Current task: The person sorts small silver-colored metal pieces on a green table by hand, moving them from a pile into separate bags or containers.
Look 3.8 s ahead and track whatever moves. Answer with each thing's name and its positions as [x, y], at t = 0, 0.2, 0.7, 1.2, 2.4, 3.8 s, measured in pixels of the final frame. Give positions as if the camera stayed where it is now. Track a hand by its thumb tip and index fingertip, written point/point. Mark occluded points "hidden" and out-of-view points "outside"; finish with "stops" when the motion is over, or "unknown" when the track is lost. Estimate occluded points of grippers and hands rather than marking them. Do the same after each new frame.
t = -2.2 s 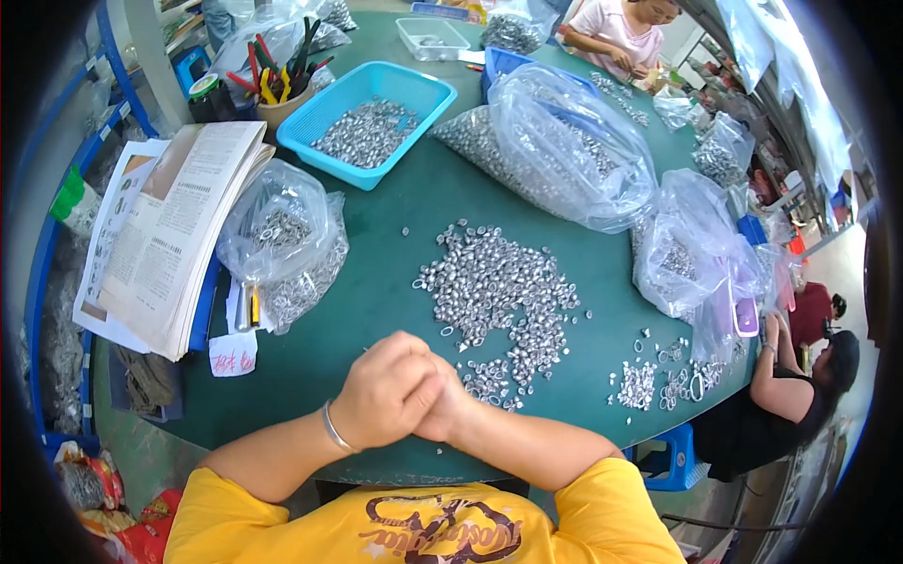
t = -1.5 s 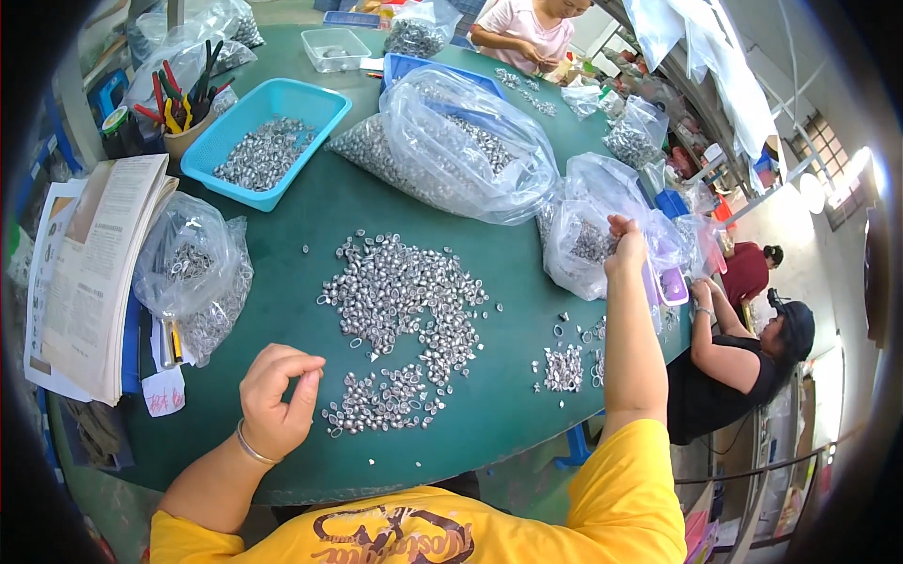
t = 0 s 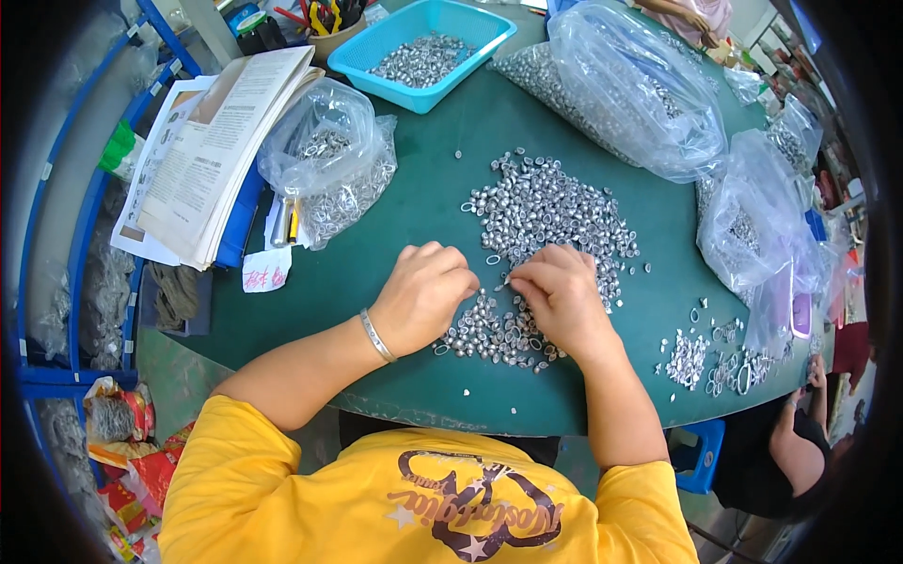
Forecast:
left hand: [464, 291]/[467, 288] [457, 264]/[456, 262] [470, 298]/[475, 293] [472, 300]/[482, 296] [474, 299]/[474, 292] [438, 319]/[440, 310]
right hand: [521, 282]/[521, 280] [532, 281]/[529, 278] [552, 261]/[543, 262] [530, 271]/[530, 274] [500, 308]/[502, 311] [490, 308]/[484, 304]

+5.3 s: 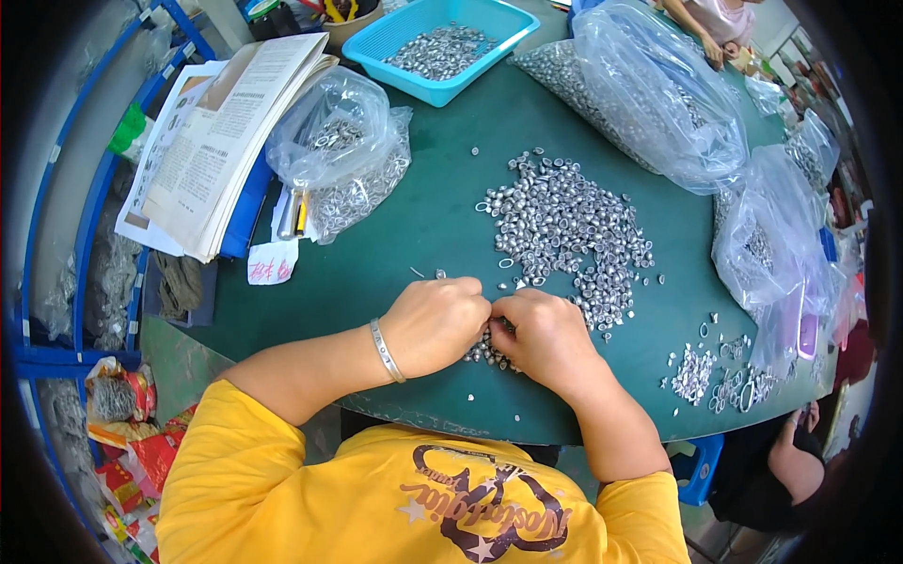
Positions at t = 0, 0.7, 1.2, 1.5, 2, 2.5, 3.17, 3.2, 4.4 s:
handful of small silver metal pieces: hidden hidden [454, 280] [454, 289] [455, 307] hidden hidden hidden [463, 287]
left hand: [478, 325]/[475, 320] [482, 316]/[484, 310] [484, 299]/[483, 295] [486, 320]/[490, 313] [482, 302]/[483, 287] [499, 322]/[501, 316] [499, 330]/[504, 325] [500, 326]/[505, 321] [497, 303]/[502, 300]
right hand: [500, 320]/[506, 320] [534, 298]/[534, 300] [510, 318]/[517, 316] [508, 315]/[519, 311] [524, 321]/[524, 314] [534, 341]/[531, 333] [535, 336]/[534, 329] [532, 341]/[531, 334] [543, 334]/[541, 325]

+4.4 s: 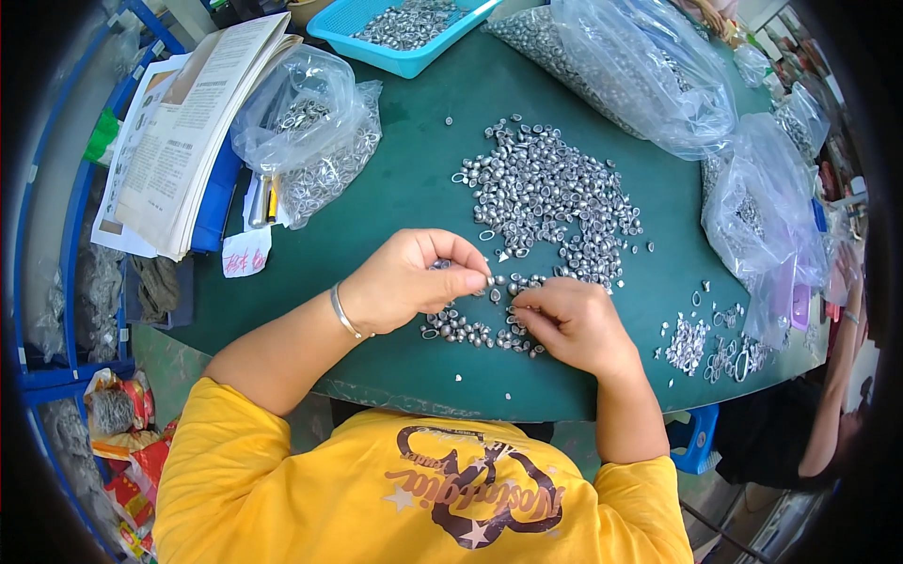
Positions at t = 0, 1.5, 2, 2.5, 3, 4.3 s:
left hand: [478, 279]/[484, 275] [486, 337]/[490, 331] [480, 337]/[483, 334] [479, 342]/[486, 337] [493, 310]/[498, 307] [492, 270]/[497, 269]
right hand: [529, 308]/[527, 299] [523, 323]/[523, 320] [580, 307]/[575, 304] [519, 347]/[515, 335] [517, 346]/[514, 336] [508, 128]/[509, 130]

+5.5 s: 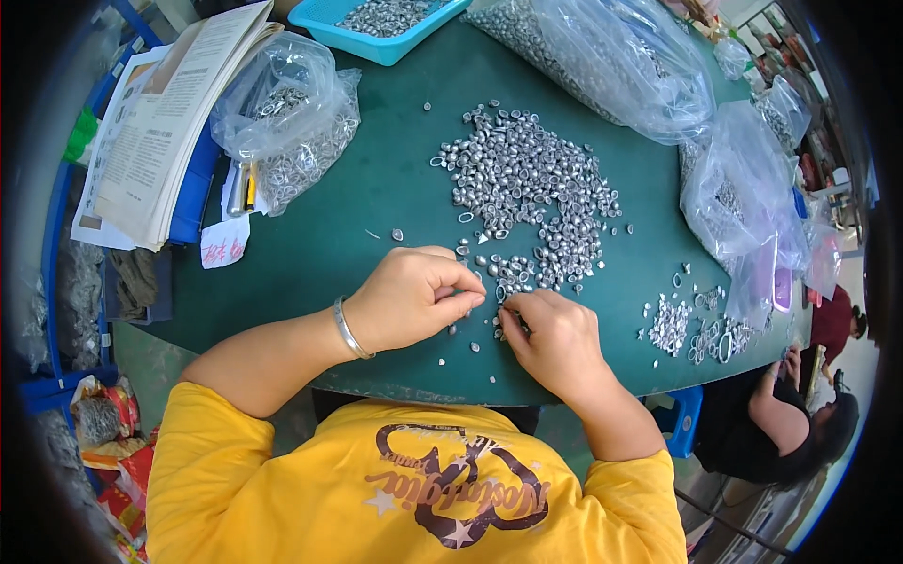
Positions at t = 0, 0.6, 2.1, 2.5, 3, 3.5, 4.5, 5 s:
handful of small silver metal pieces: hidden hidden hidden hidden hidden hidden [598, 276] [588, 296]
left hand: [476, 300]/[477, 293] [461, 316]/[463, 310] [459, 244]/[465, 258] [464, 266]/[467, 258] [464, 269]/[468, 257] [475, 290]/[476, 289] [470, 277]/[474, 272] [429, 249]/[429, 248]
right hand: [508, 313]/[515, 312] [521, 313]/[523, 309] [480, 324]/[479, 313] [529, 284]/[526, 283] [481, 298]/[481, 282] [487, 298]/[490, 289] [565, 250]/[566, 237] [528, 306]/[525, 298]

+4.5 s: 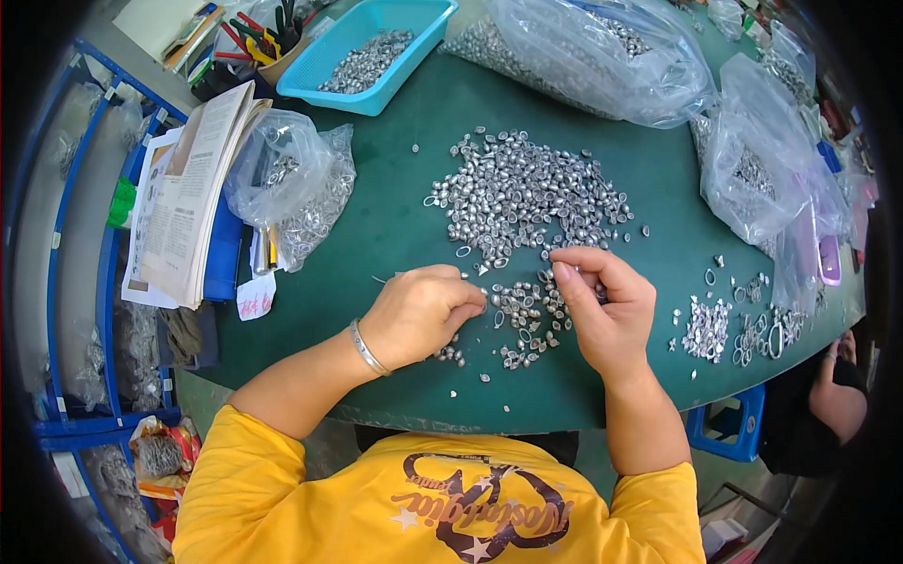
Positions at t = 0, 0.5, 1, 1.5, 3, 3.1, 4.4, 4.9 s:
handful of small silver metal pieces: hidden [384, 295] [408, 311] hidden [451, 349] [444, 350] hidden hidden
handful of small silver metal pieces: [600, 292] [594, 314] [588, 335] [582, 353] [576, 379] [582, 374] hidden [597, 358]
left hand: [477, 309]/[480, 303] [427, 288]/[429, 286] [451, 314]/[452, 307] [489, 389]/[492, 383] [467, 322]/[484, 323] [465, 330]/[480, 331] [513, 342]/[514, 339] [517, 382]/[523, 372]
right hand: [560, 270]/[559, 256] [536, 332]/[532, 323] [523, 361]/[524, 356] [589, 344]/[582, 349] [583, 343]/[572, 366] [554, 377]/[551, 380] [546, 361]/[547, 353] [562, 346]/[565, 345]

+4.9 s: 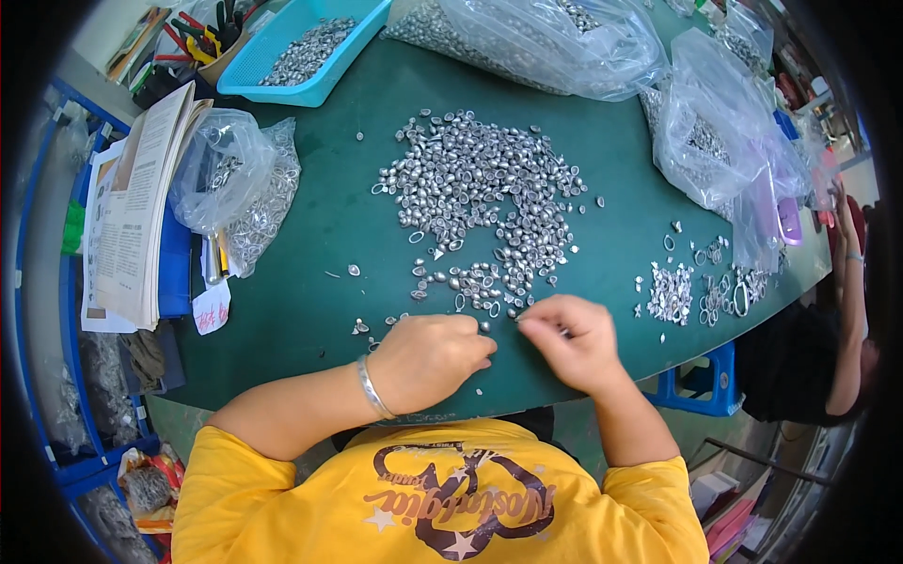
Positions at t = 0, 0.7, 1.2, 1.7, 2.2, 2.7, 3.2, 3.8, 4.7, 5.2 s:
handful of small silver metal pieces: hidden hidden hidden hidden [436, 261] [435, 262] [434, 263] hidden hidden [355, 287]
handful of small silver metal pieces: [563, 331] hidden hidden hidden [593, 283] hidden hidden [560, 304] [565, 306] [567, 306]
left hand: [484, 363]/[489, 353] [479, 303]/[488, 294] [505, 292]/[502, 293] [506, 288]/[506, 282] [468, 230]/[466, 243] [488, 294]/[492, 286] [474, 272]/[475, 271] [440, 259]/[444, 273] [481, 310]/[480, 305] [397, 291]/[398, 288]
right hand: [526, 323]/[529, 321] [538, 306]/[541, 299] [522, 301]/[526, 290] [527, 285]/[527, 279] [575, 261]/[567, 264] [522, 283]/[522, 277] [511, 299]/[509, 293] [538, 287]/[533, 291] [558, 290]/[558, 299] [551, 301]/[549, 301]

